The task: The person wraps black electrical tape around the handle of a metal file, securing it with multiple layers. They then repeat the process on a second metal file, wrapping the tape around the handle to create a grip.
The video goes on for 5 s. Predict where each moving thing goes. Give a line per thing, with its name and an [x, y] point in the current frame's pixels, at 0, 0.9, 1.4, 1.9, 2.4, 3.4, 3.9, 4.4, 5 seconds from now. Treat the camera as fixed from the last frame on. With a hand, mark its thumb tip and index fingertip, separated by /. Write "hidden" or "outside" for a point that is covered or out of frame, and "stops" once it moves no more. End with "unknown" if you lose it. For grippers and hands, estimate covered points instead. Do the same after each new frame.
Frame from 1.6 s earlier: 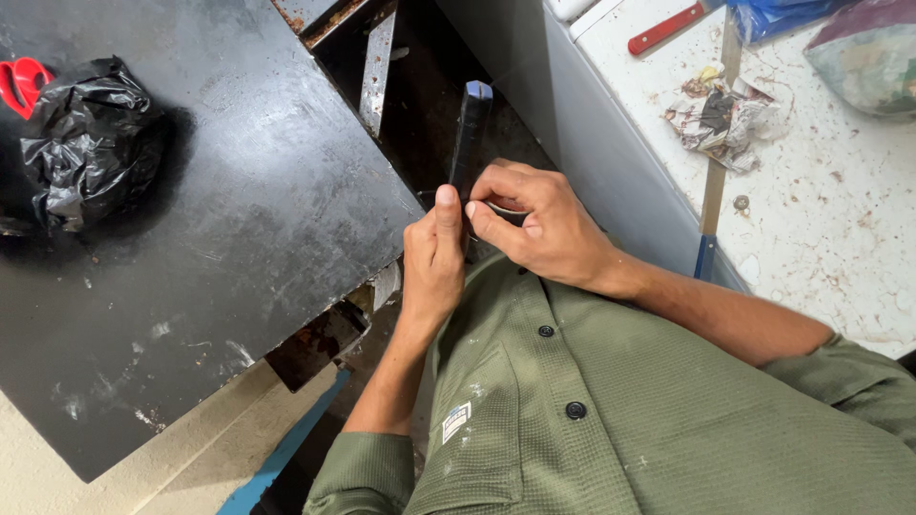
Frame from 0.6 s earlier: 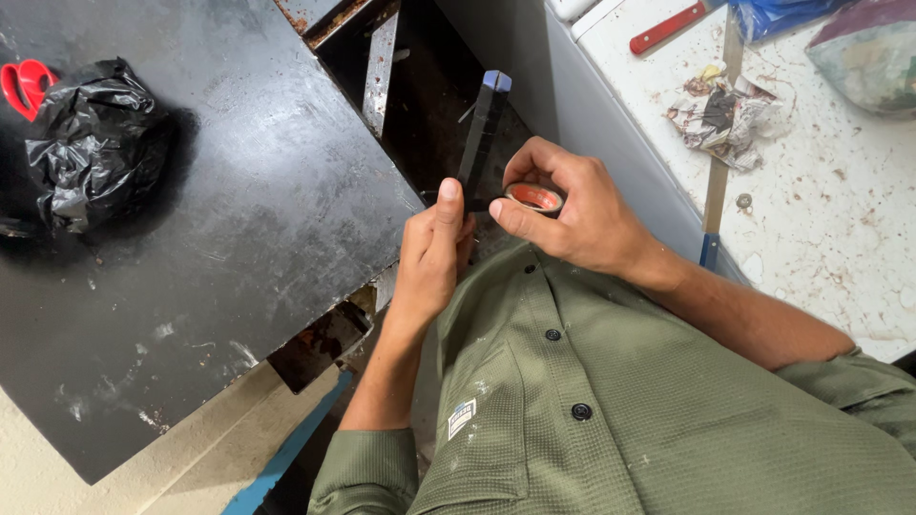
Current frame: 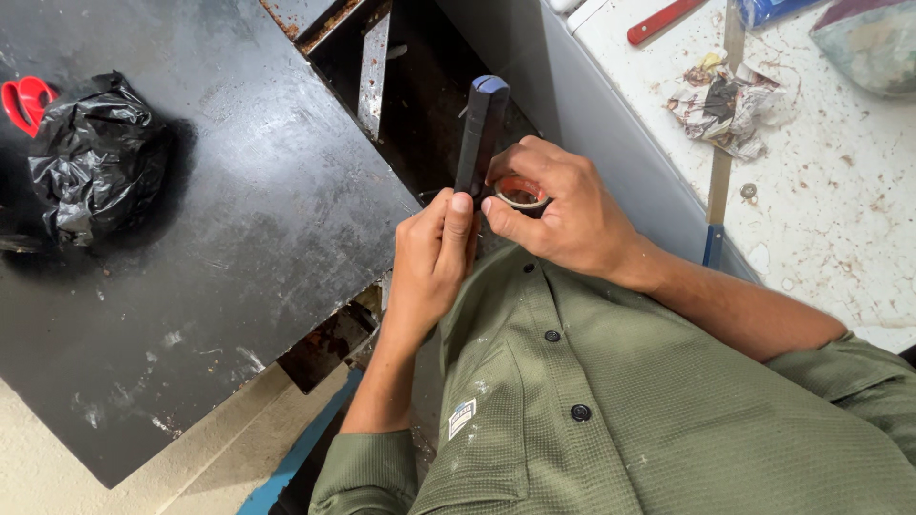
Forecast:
long knife with black-taped handle: [468, 179] [467, 202] [447, 189] [445, 176] [418, 202] [427, 216] [441, 230] [421, 272] [429, 244]
roll of black electrical tape: [520, 196] [520, 216] [497, 203] [499, 182] [528, 146] [446, 197] [471, 177] [532, 144] [473, 220]
left hand: [465, 193]/[470, 224] [470, 217]/[465, 230] [447, 205]/[455, 234] [440, 198]/[455, 240] [363, 155]/[436, 187] [348, 189]/[429, 250] [359, 195]/[435, 263] [363, 259]/[425, 256] [427, 289]/[415, 270]
right hand: [487, 206]/[489, 182] [490, 227]/[479, 221] [469, 215]/[462, 203] [476, 197]/[467, 187] [490, 141]/[498, 152] [443, 178]/[426, 161] [441, 181]/[431, 155] [539, 79]/[500, 119] [469, 236]/[461, 181]

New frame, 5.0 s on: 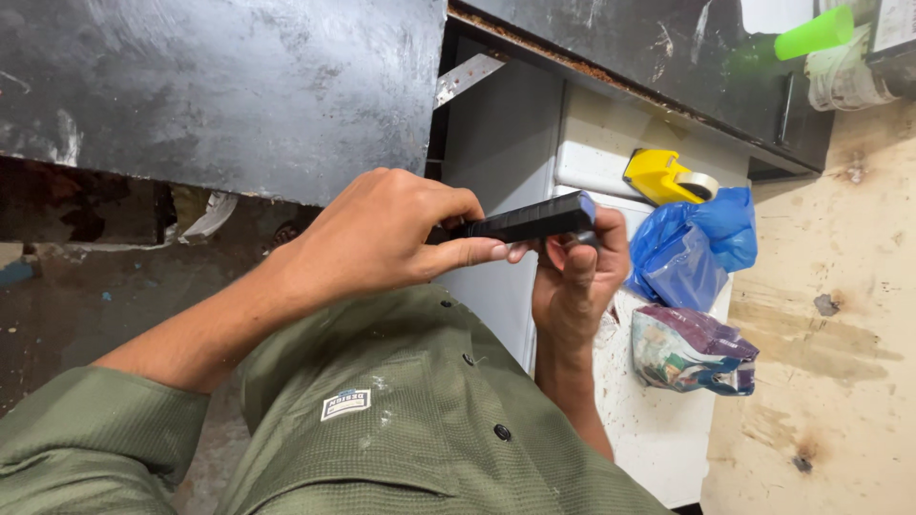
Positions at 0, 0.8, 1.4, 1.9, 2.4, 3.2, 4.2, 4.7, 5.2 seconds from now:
long knife with black-taped handle: [479, 229] [509, 262] [461, 134] [423, 83] [406, 94] [396, 18] stops
long serrated knife with blue handle: [586, 354] [586, 354] [586, 354] [586, 354] [586, 354] [586, 354] [529, 288] [572, 292] [681, 313]
roll of black electrical tape: [570, 249] [615, 295] [612, 281] [587, 261] [568, 258] [589, 360] [533, 393] [537, 401] [590, 361]
left hand: [493, 254]/[467, 233] [517, 290]/[541, 242] [498, 216]/[530, 202] [322, 191]/[362, 148] [380, 198]/[357, 164] [555, 303]/[544, 296] [499, 348]/[479, 348] [549, 326]/[540, 347] [628, 334]/[624, 361]
right hand: [581, 254]/[572, 223] [564, 292]/[632, 273] [610, 290]/[616, 257] [570, 261]/[573, 239] [563, 256]/[562, 236] [594, 359]/[595, 344] [524, 393]/[547, 389] [539, 399]/[551, 393] [591, 360]/[605, 359]

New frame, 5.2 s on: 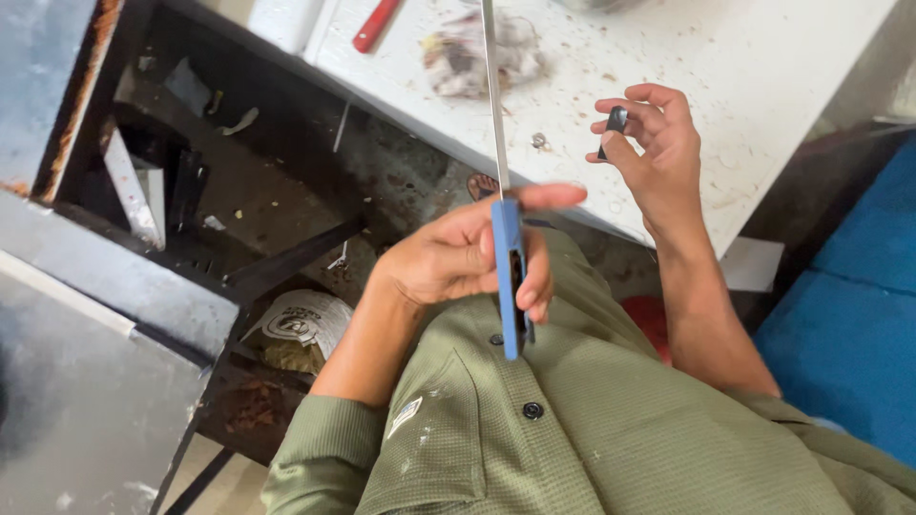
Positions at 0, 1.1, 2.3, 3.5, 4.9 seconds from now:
long serrated knife with blue handle: [497, 122] [153, 417] [141, 353] [196, 325] [202, 347]
roll of black electrical tape: [613, 132] [307, 288] [305, 268] [346, 260] [340, 269]
left hand: [486, 245]/[563, 203] [235, 338]/[225, 325] [294, 263]/[287, 253] [288, 231]/[277, 230] [293, 244]/[292, 240]
right hand: [609, 134]/[628, 95] [299, 286]/[290, 266] [316, 270]/[311, 234] [333, 244]/[331, 239] [325, 254]/[325, 254]

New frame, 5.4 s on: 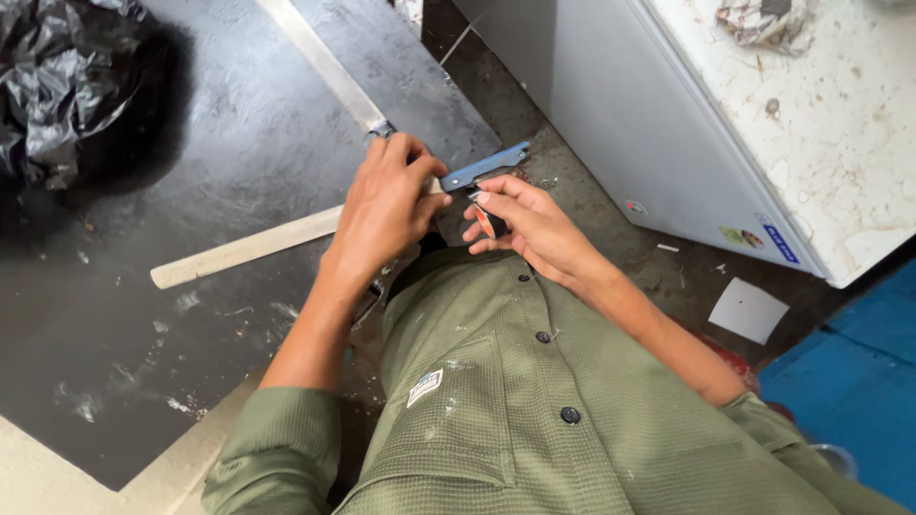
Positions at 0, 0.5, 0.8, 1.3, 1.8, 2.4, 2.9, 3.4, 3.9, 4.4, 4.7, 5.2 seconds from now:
long serrated knife with blue handle: [332, 222] [366, 240] [359, 250] [364, 252] [352, 254] [488, 220] [479, 214] [492, 229] [399, 141] [436, 126] [441, 135] [403, 190]
roll of black electrical tape: [490, 217] [513, 210] [511, 212] [505, 222] [501, 225] [494, 197] [478, 174] [495, 141] [481, 129] [463, 217] [460, 210] hidden
left hand: [446, 202]/[439, 176] [476, 205]/[471, 174] [483, 183]/[469, 156] [480, 177]/[476, 182] [480, 200]/[475, 203] [485, 218]/[475, 211] [491, 215]/[443, 202] [492, 216]/[483, 210] [359, 140]/[382, 144] [419, 112]/[411, 116] [428, 120]/[423, 122] [430, 124]/[430, 139]
right hand: [487, 195]/[475, 195] [513, 190]/[500, 184] [506, 197]/[495, 184] [499, 208]/[498, 195] [499, 225]/[487, 185] [510, 121]/[465, 195] [547, 104]/[462, 183] [545, 83]/[475, 151] [501, 151]/[486, 156] [468, 142]/[478, 166] [473, 131]/[482, 160] [482, 122]/[486, 153]

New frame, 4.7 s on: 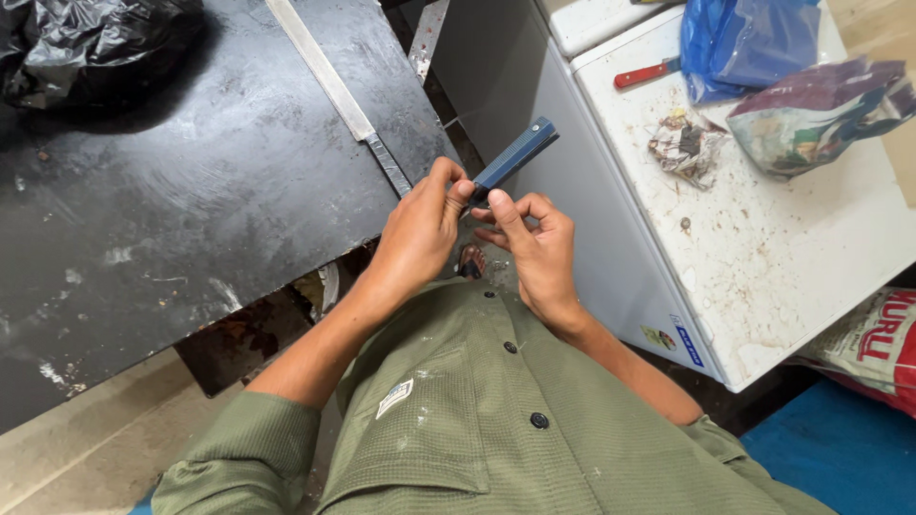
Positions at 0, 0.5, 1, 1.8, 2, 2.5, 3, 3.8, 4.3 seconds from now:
long serrated knife with blue handle: [467, 197] [430, 230] [419, 232] [409, 242] [394, 258] [384, 279] [365, 283] [420, 264] [390, 287]
roll of black electrical tape: [471, 259] hidden hidden hidden hidden [478, 220] [474, 197] [493, 257] [499, 211]
left hand: [470, 180]/[458, 183] [479, 181]/[466, 195] [484, 176]/[472, 192] [486, 183]/[464, 207] [486, 205]/[461, 224] [486, 254]/[470, 258] [456, 226]/[447, 218] [474, 226]/[477, 219] [483, 245]/[470, 248]
right hand: [500, 198]/[497, 224] [507, 194]/[499, 220] [501, 198]/[488, 220] [501, 205]/[478, 209] [527, 177]/[467, 207] [510, 218]/[501, 239] [472, 215]/[478, 214] [497, 273]/[497, 270] [547, 243]/[491, 202]

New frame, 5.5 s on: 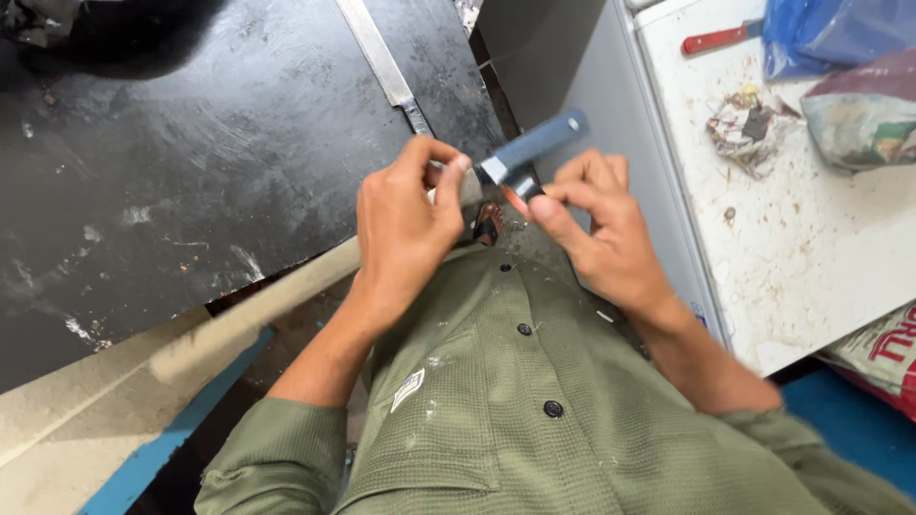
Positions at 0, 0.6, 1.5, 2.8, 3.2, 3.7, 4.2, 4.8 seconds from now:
long serrated knife with blue handle: [369, 246] [324, 204] [374, 212] [383, 201] [398, 202] [380, 192] [375, 201] [380, 208]
roll of black electrical tape: [522, 192] [483, 205] [505, 166] [499, 229] [512, 236] [549, 204] [497, 228] [536, 194]
left hand: [459, 164]/[450, 164] [439, 188]/[426, 149] [470, 180]/[444, 200] [462, 136]/[422, 180] [490, 152]/[445, 199] [486, 157]/[445, 205] [440, 132]/[424, 183] [482, 174]/[440, 217]
right hand: [534, 210]/[530, 205] [486, 191]/[476, 198] [653, 168]/[497, 171] [525, 254]/[492, 258] [657, 212]/[496, 213] [701, 312]/[533, 234] [567, 319]/[497, 230] [683, 248]/[526, 200]

